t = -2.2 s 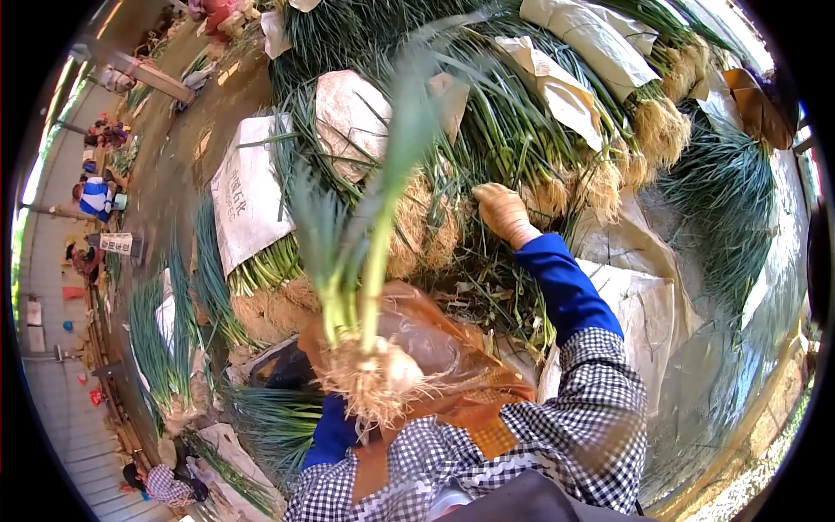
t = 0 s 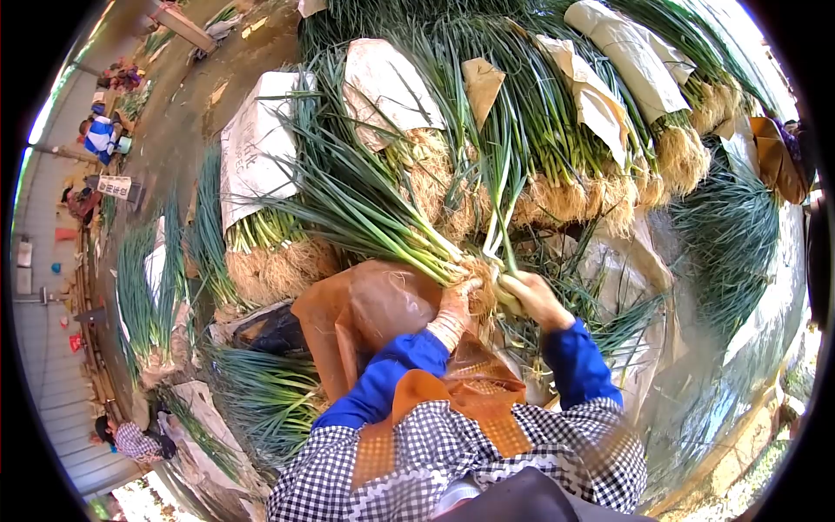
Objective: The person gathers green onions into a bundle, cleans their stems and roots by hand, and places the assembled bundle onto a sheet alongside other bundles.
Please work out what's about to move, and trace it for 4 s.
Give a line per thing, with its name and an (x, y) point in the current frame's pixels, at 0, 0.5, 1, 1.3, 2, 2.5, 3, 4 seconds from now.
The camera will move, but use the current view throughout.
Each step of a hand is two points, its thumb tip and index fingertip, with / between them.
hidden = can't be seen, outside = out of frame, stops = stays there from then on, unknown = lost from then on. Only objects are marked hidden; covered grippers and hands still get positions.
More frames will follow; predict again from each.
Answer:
bunch of green onions: (411, 238) (411, 238) (412, 234) (405, 231) (409, 230) (406, 227) (302, 230) (419, 243)
left hand: (479, 280)/(476, 265) (472, 278)/(471, 266) (460, 281)/(472, 259) (452, 274)/(462, 259) (449, 266)/(465, 249) (443, 280)/(468, 264) (346, 249)/(371, 230) (470, 289)/(479, 269)
right hand: (505, 278)/(506, 295) (474, 275)/(477, 279) (498, 249)/(488, 242) (491, 346)/(495, 345) (493, 318)/(505, 321) (497, 236)/(487, 243) (515, 178)/(525, 181) (513, 308)/(523, 314)

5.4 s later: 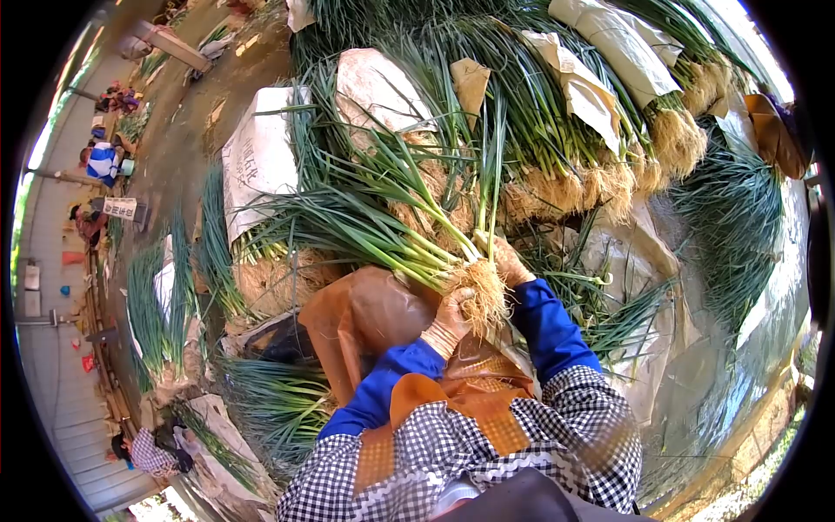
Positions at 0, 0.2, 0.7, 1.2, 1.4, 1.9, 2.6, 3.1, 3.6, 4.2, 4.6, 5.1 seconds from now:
bunch of green onions: (417, 245) (417, 248) (419, 244) (417, 247) (415, 248) (418, 247) (407, 252) (429, 240) (451, 237) (335, 286) (223, 322) (220, 443)
left hand: (470, 291)/(478, 272) (470, 291)/(476, 274) (471, 291)/(479, 267) (472, 290)/(477, 277) (471, 289)/(475, 272) (462, 290)/(473, 270) (454, 286)/(468, 271) (490, 317)/(476, 300) (486, 275)/(491, 266) (330, 290)/(346, 258) (224, 342)/(220, 320) (222, 444)/(217, 429)
right hand: (476, 243)/(471, 239) (477, 248)/(476, 249) (506, 234)/(494, 241) (503, 220)/(488, 231) (556, 246)/(543, 257) (495, 234)/(480, 240) (516, 288)/(515, 287) (462, 297)/(450, 256) (466, 316)/(471, 282) (500, 311)/(499, 309) (384, 355)/(371, 347) (508, 269)/(506, 263)

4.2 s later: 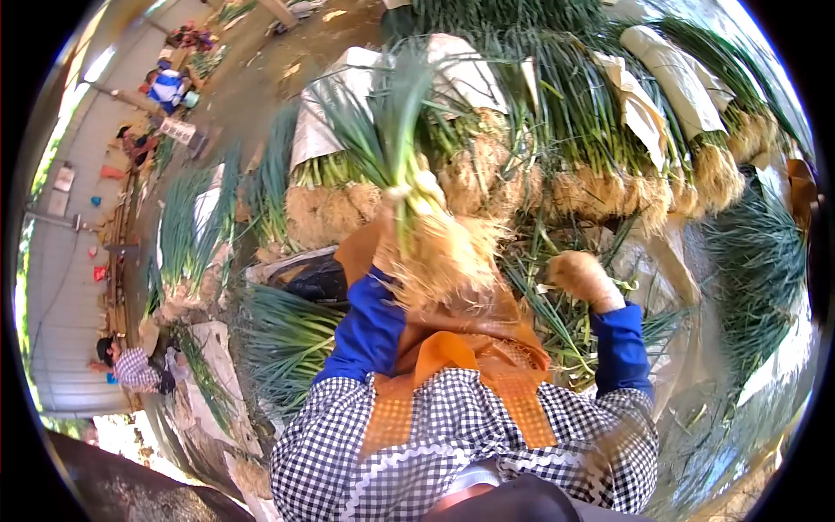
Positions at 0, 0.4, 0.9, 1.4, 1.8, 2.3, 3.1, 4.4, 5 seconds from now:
bunch of green onions: (411, 189) (288, 200) (216, 359) (304, 389) (308, 384) stops
black plastic sack sheet: (308, 278) (308, 278) (308, 278) (308, 278) (308, 278) (308, 278) (308, 278) (323, 362) (308, 358)
left hand: (408, 187)/(429, 166) (279, 219)/(288, 193) (218, 358)/(218, 343) (311, 383)/(315, 382) (324, 367)/(301, 387) (330, 359)/(309, 358) (318, 423)/(315, 425) (306, 423)/(307, 420) (298, 375)/(300, 387)
right hand: (545, 268)/(544, 266) (448, 248)/(435, 242) (552, 247)/(551, 242) (515, 181)/(512, 178) (295, 290)/(286, 288) (272, 323)/(274, 322) (304, 279)/(297, 272) (280, 344)/(282, 322) (313, 381)/(308, 378)

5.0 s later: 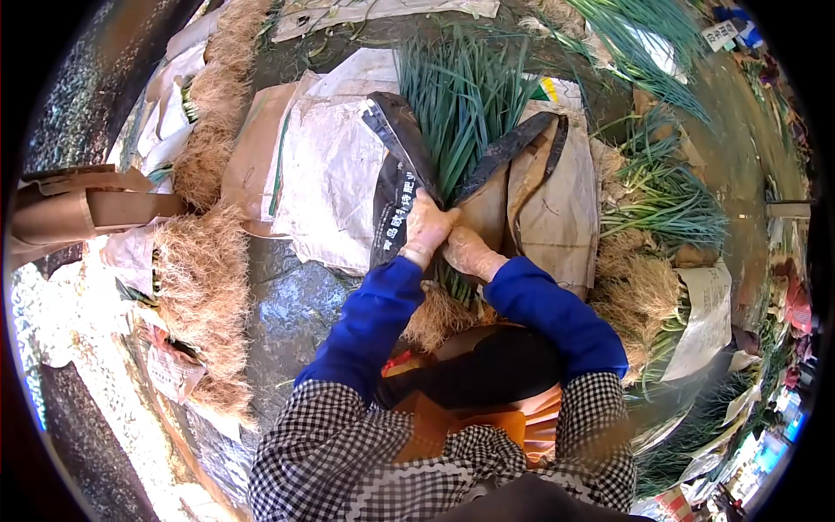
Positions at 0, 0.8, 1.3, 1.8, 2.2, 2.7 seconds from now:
black plastic sack sheet: (459, 189) (458, 217) (456, 217) (462, 215) (466, 214) (470, 212)
left hand: (453, 207)/(424, 191) (389, 208)/(374, 187) (384, 209)/(373, 190) (391, 203)/(383, 187) unknown
right hand: (443, 239)/(442, 218) (445, 256)/(450, 251) (418, 265)/(419, 257) (561, 334)/(556, 324) (455, 192)/(455, 179) (519, 255)/(520, 249)

